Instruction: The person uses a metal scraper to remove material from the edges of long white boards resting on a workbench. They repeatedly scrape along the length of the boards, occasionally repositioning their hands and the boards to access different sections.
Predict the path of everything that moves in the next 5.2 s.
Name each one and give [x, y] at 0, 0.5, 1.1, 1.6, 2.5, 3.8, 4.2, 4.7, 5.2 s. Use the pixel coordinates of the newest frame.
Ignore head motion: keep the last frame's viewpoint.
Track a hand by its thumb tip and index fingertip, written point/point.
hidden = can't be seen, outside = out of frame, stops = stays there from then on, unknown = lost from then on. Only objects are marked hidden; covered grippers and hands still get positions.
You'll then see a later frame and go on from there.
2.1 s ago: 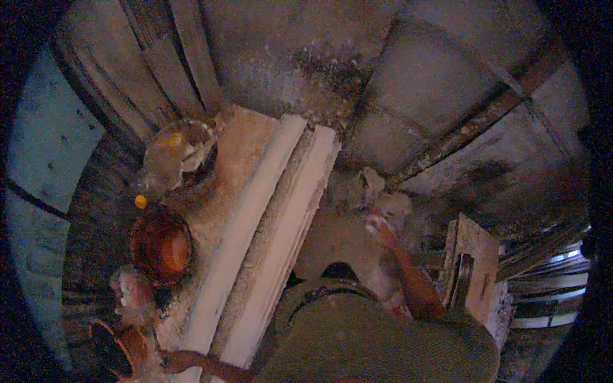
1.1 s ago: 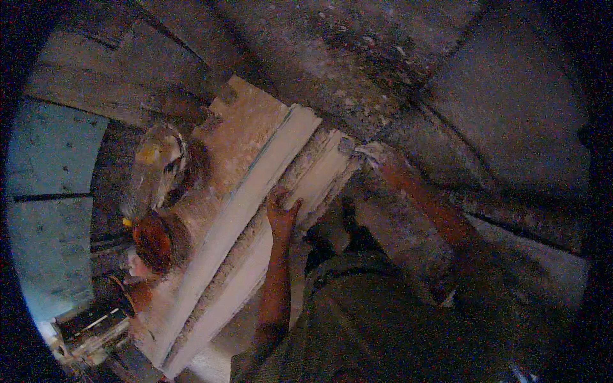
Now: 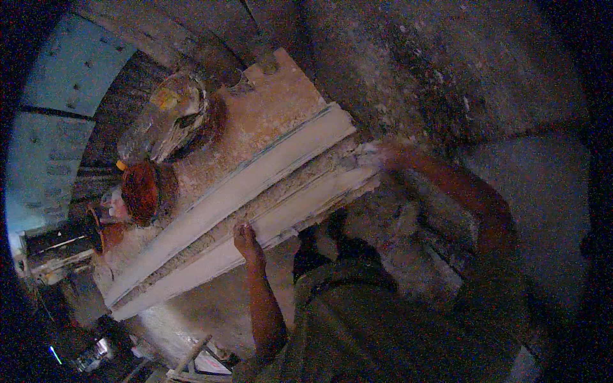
metal scraper: [352, 161] [291, 173] [300, 156] [316, 143] [275, 185] [353, 135] [333, 127] [369, 150] [369, 143]
left hand: [248, 223]/[247, 222] [295, 195]/[296, 193] [297, 169]/[295, 159] [310, 157]/[307, 151] [271, 205]/[265, 198] [347, 152]/[341, 148] [331, 145]/[327, 141] [306, 146]/[295, 134] [306, 149]/[294, 138]
right hand: [374, 157]/[362, 145] [314, 195]/[311, 177] [400, 207]/[406, 195] [408, 209]/[413, 197] [333, 176]/[334, 161] [395, 134]/[399, 124] [392, 114]/[396, 106] [375, 163]/[379, 152] [380, 149]/[383, 139]

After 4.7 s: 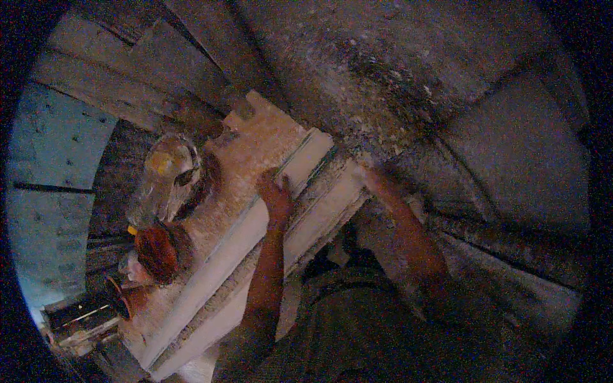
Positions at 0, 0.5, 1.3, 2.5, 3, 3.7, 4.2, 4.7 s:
metal scraper: [348, 163] [346, 157] [343, 155] [361, 194] [349, 182] [350, 179] [270, 180] [289, 215]
left hand: [287, 175]/[274, 167] [287, 178]/[274, 171] [281, 189]/[267, 181] [269, 193]/[257, 185] [253, 194]/[242, 188] [253, 182]/[244, 175] [270, 192]/[262, 182] [283, 230]/[281, 218]
right hand: [357, 174]/[358, 162] [358, 159]/[359, 149] [351, 154]/[352, 144] [385, 196]/[387, 188] [360, 169]/[363, 161] [358, 182]/[361, 175] [311, 204]/[314, 196] [379, 211]/[380, 206]

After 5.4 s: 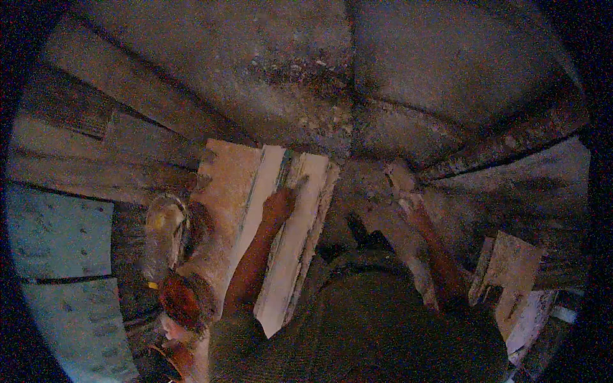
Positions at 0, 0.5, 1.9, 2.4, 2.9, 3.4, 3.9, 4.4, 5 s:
metal scraper: [300, 186] [299, 194] [315, 195] [321, 172] [336, 182] [339, 179] [342, 175] [341, 201] [356, 186]
left hand: [294, 199]/[290, 195] [290, 203]/[287, 195] [316, 206]/[309, 201] [328, 192]/[317, 177] [337, 195]/[329, 185] [356, 196]/[345, 185] [335, 220]/[340, 215] [340, 229]/[342, 213] [343, 231]/[345, 218]
right hand: [394, 201]/[394, 198] [392, 207]/[391, 205] [363, 207]/[363, 204] [363, 204]/[363, 203] [363, 206]/[363, 205] [356, 209]/[357, 206] [355, 178]/[356, 170] [344, 185]/[342, 173] [356, 171]/[353, 158]

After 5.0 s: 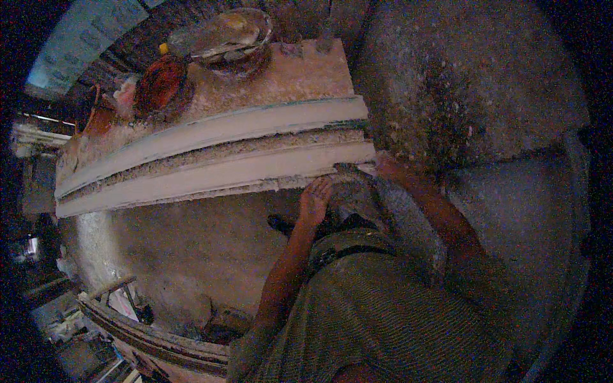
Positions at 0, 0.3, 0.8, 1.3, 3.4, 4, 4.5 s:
metal scraper: [351, 169] [348, 165] [351, 172] [343, 164] [310, 173] [284, 178] [373, 160]
left hand: [309, 183]/[319, 179] [311, 186]/[318, 183] [301, 188]/[305, 184] [302, 184]/[306, 180] [272, 193]/[277, 187] [270, 186]/[274, 182] [278, 195]/[281, 192]
right hand: [363, 160]/[370, 153] [363, 161]/[371, 155] [363, 164]/[371, 156] [354, 157]/[363, 149] [314, 177]/[326, 172] [295, 183]/[304, 174] [387, 173]/[381, 161]

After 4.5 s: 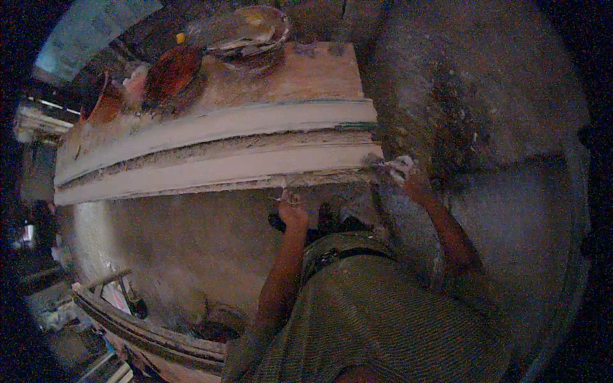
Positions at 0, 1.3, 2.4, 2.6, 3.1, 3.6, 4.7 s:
metal scraper: [379, 166] [340, 149] [305, 148] [219, 155] [263, 156] [234, 160] [285, 187]
left hand: [283, 194]/[287, 191] [270, 201]/[272, 196] [220, 230]/[224, 222] [219, 205]/[226, 194] [217, 196]/[220, 189] [229, 189]/[233, 184] [247, 218]/[250, 210]
right hand: [392, 179]/[387, 166] [353, 154]/[348, 143] [301, 141]/[299, 131] [232, 162]/[232, 151] [264, 145]/[267, 135] [243, 158]/[249, 149] [305, 178]/[294, 173]

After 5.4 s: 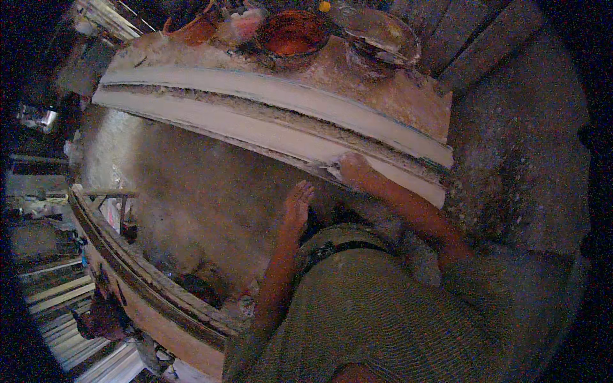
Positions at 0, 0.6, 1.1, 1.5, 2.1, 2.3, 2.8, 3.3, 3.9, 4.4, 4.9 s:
metal scraper: [328, 168] [273, 151] [330, 165] [244, 138] [212, 131] [238, 143] [201, 126] [323, 171] [262, 143] [219, 136] [330, 175]
left hand: [303, 194]/[305, 184] [283, 183]/[289, 179] [253, 163]/[264, 159] [217, 149]/[227, 143] [210, 147]/[220, 138] [205, 146]/[216, 140] [195, 135]/[205, 128] [202, 150]/[212, 145] [203, 143]/[215, 137] [212, 135]/[226, 136] [214, 154]/[225, 150]
right hand: [344, 174]/[343, 165] [280, 162]/[282, 154] [335, 177]/[338, 169] [242, 143]/[248, 135] [227, 136]/[228, 128] [245, 147]/[249, 137] [206, 134]/[214, 131] [330, 163]/[338, 160] [267, 154]/[270, 146] [226, 142]/[234, 142] [345, 177]/[353, 177]

